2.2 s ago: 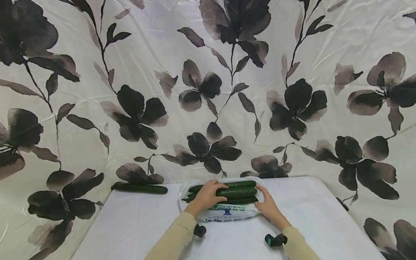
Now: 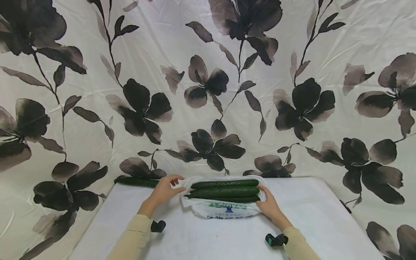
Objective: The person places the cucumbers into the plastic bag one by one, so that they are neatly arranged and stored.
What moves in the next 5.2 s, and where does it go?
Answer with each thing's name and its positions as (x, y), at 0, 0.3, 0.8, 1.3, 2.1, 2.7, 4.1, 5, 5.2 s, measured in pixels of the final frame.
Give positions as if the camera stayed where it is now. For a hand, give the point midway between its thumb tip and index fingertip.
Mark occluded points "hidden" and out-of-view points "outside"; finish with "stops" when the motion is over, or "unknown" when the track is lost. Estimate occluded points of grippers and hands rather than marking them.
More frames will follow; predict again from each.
dark green cucumber: (142, 183) (142, 183) (142, 183) (143, 183) (143, 185) (149, 194) (166, 178) (188, 171) (192, 171)
left hand: (179, 183) (163, 183) (145, 178) (146, 178) (148, 184) (149, 191) (168, 176) (191, 170) (195, 170)

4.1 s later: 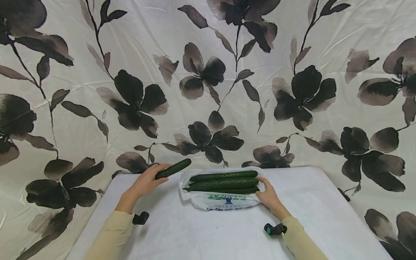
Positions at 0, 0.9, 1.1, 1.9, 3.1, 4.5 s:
dark green cucumber: (164, 173) (185, 166) (190, 166) (205, 169) (217, 174) (224, 175)
left hand: (165, 171) (189, 164) (193, 165) (208, 168) (220, 172) (224, 174)

